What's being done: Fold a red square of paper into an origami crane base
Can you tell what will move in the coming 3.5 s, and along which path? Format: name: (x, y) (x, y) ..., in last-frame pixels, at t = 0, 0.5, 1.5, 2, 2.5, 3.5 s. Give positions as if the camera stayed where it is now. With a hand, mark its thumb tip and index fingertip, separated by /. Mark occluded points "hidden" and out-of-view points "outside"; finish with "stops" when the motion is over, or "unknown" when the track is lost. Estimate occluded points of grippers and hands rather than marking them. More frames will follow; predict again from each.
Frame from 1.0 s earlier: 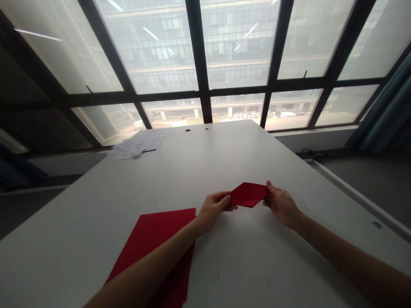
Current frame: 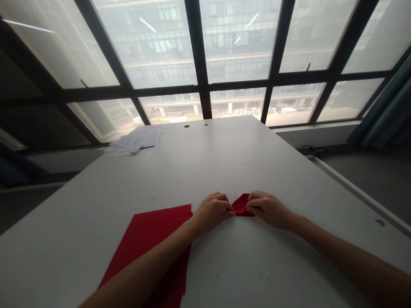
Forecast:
left hand: (236, 214)/(234, 215) (237, 212)/(243, 204) (242, 237)/(233, 203) (245, 228)/(242, 201) (242, 221)/(243, 205) (239, 216)/(226, 194)
right hand: (249, 208)/(247, 215) (249, 204)/(245, 205) (258, 201)/(248, 190) (255, 196)/(248, 188) (254, 201)/(248, 205) (245, 239)/(241, 205)

